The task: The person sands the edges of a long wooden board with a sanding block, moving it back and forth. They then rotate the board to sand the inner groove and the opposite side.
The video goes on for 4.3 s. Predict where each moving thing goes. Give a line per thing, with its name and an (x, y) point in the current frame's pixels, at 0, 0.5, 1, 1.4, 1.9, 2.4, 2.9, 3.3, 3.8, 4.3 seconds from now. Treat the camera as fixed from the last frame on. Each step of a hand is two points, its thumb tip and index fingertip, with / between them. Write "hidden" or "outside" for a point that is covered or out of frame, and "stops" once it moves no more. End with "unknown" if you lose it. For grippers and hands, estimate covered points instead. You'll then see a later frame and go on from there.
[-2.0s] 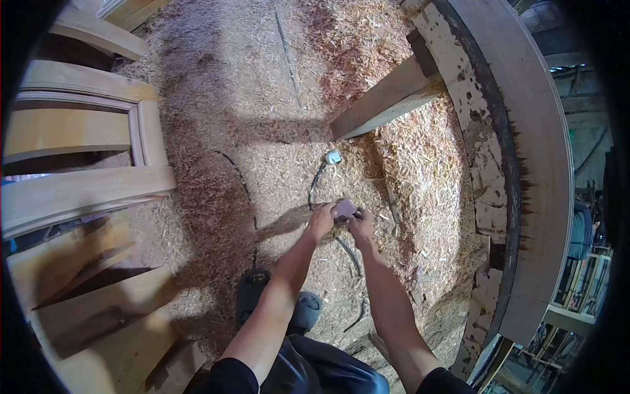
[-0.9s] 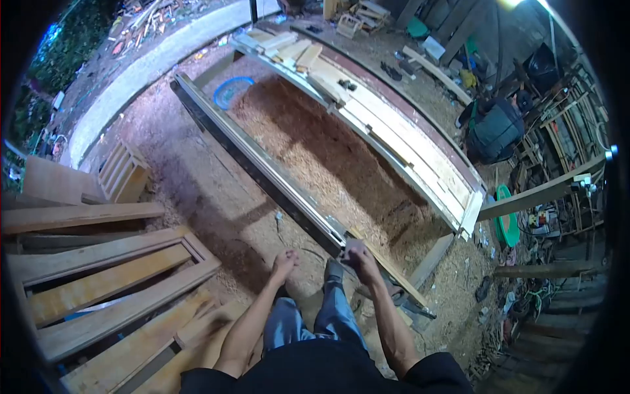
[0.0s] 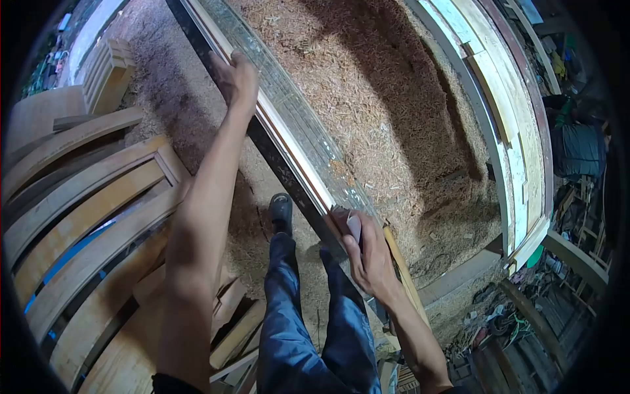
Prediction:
purple-brown sanding block: (348, 224) (346, 222) (348, 224) (330, 212) (340, 223) (336, 218) (329, 205) (336, 218) (344, 231) (342, 227)
left hand: (240, 49)/(210, 55) (225, 53)/(212, 47) stops
right hand: (346, 237)/(354, 211) (346, 233)/(352, 210) (345, 236)/(352, 212) (327, 228)/(338, 198) (336, 236)/(346, 205) (334, 228)/(342, 198) (329, 218)/(336, 191) (330, 222)/(335, 193) (340, 237)/(345, 206) (340, 236)/(346, 203)

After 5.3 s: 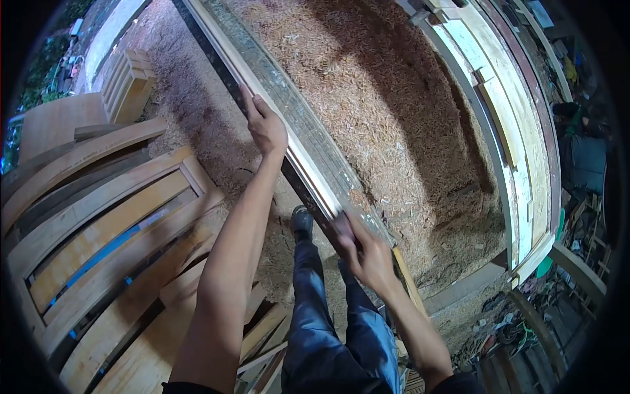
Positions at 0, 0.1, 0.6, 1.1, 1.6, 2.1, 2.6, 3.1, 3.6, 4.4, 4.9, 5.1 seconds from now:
purple-brown sanding block: (343, 227) (353, 246) (360, 255) (353, 246) (342, 223) (318, 194) (332, 214) (353, 228) (357, 239) (320, 172) (345, 210) (333, 198)
right hand: (345, 240)/(351, 214) (349, 254)/(357, 227) (356, 261)/(364, 234) (353, 257)/(360, 231) (342, 235)/(349, 209) (322, 206)/(327, 179) (336, 228)/(341, 200) (355, 239)/(356, 219) (356, 250)/(363, 234) (324, 185)/(334, 181) (341, 219)/(350, 208) (339, 208)/(346, 200)

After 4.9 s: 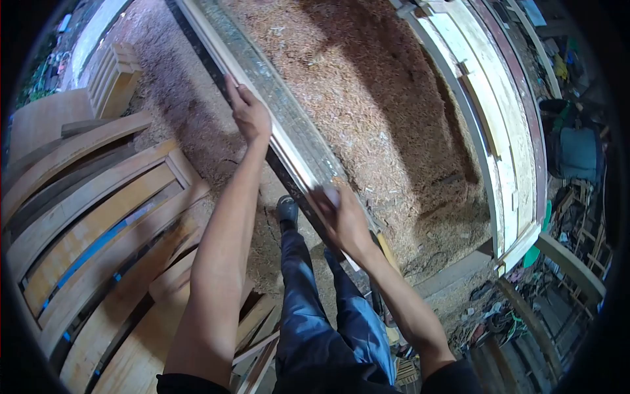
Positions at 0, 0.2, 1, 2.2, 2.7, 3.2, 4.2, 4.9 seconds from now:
purple-brown sanding block: (328, 196) (317, 185) (348, 236) (337, 215) (328, 217) (312, 194) (274, 138) (246, 94)
long grooved wooden board: (279, 141) (279, 140) (279, 143) (277, 139) (279, 142) (276, 135) (230, 72) (229, 64)
left hand: (241, 86)/(227, 75) (243, 84)/(227, 72) (241, 86)/(224, 74) (240, 86)/(228, 76) (241, 86)/(228, 75) (240, 84)/(226, 72) (208, 28)/(192, 26) (209, 26)/(193, 20)
right hand: (324, 205)/(333, 194) (322, 194)/(329, 186) (346, 243)/(348, 230) (338, 227)/(339, 212) (327, 231)/(338, 204) (313, 209)/(324, 182) (274, 153)/(289, 127) (245, 109)/(261, 87)

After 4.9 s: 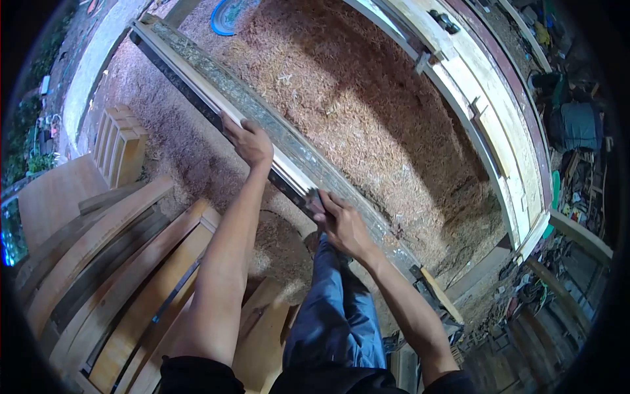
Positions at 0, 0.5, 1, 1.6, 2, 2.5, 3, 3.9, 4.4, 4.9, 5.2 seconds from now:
purple-brown sanding block: (315, 202) (322, 207) (344, 233) (374, 260) (381, 264) (358, 244) (372, 256) (393, 256) (384, 261) (380, 259) (378, 257)
long grooved wooden board: (278, 161) (279, 162) (283, 168) (283, 167) (288, 173) (320, 203) (326, 208) (328, 213) stops
left hand: (242, 120)/(220, 113) (247, 115)/(220, 112) (253, 116)/(222, 111) (251, 114)/(220, 110) (249, 113)/(220, 110) (294, 171)/(268, 161) stops
right hand: (319, 217)/(325, 191) (325, 221)/(333, 197) (346, 246)/(353, 222) (374, 271)/(383, 250) (380, 275)/(388, 256) (361, 256)/(365, 236) (378, 264)/(378, 245) (398, 260)/(393, 249) (387, 267)/(387, 254) (388, 263)/(386, 253) (381, 266)/(383, 252)

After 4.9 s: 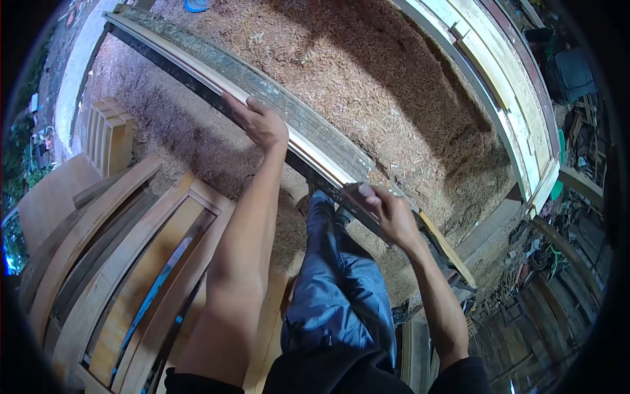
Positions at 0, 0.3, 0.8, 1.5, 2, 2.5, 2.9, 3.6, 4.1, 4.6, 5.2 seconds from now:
purple-brown sanding block: (361, 192) (358, 190) (347, 186) (317, 150) (273, 117) (261, 109) (283, 129) (228, 82) (275, 115) (264, 113) (275, 122)
long grooved wooden board: (293, 141) (292, 142) (292, 141) (235, 94) (206, 76) stops
left hand: (248, 98)/(223, 94) (248, 98)/(222, 93) (245, 98)/(222, 94) (245, 99)/(220, 93) (215, 82)/(191, 79) (168, 47)/(155, 52) stops
right hand: (370, 196)/(368, 186) (362, 200)/(364, 184) (352, 193)/(351, 176) (321, 153)/(322, 142) (275, 121)/(280, 110) (261, 114)/(265, 103) (279, 136)/(286, 120) (228, 87)/(235, 78) (274, 117)/(285, 111) (261, 117)/(271, 102) (275, 125)/(281, 111)

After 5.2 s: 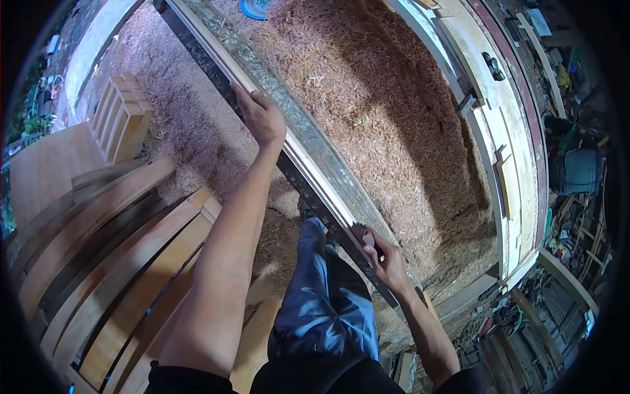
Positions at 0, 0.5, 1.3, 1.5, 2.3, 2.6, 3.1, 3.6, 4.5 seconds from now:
purple-brown sanding block: (363, 235) (360, 233) (323, 179) (306, 154) (369, 244) (322, 177) (372, 247) (347, 209) (354, 222)
right hand: (365, 242)/(367, 224) (360, 244)/(364, 223) (327, 189)/(327, 172) (309, 161)/(308, 149) (371, 254)/(373, 234) (326, 186)/(328, 168) (373, 257)/(375, 238) (349, 221)/(351, 202) (355, 232)/(358, 212)

